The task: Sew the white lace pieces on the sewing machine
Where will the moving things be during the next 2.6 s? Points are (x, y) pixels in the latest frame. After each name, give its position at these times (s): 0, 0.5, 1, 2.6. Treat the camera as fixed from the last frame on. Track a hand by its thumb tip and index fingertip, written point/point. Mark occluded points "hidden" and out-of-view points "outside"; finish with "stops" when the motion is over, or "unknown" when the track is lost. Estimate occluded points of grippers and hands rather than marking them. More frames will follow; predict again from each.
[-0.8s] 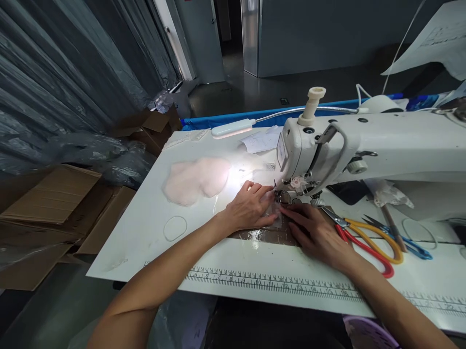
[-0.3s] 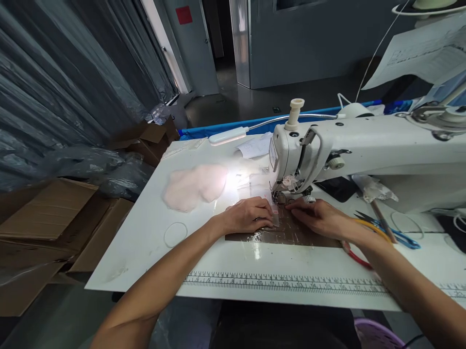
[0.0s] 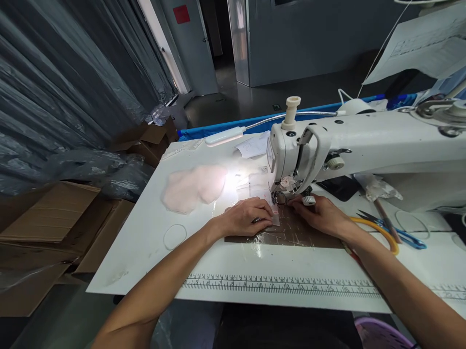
left hand: (271, 225)/(273, 227) (272, 224)/(273, 227) (270, 223)/(275, 225) (269, 229)/(273, 217)
right hand: (292, 206)/(291, 212) (290, 214)/(280, 211) (287, 221)/(274, 210) (288, 223)/(273, 214)

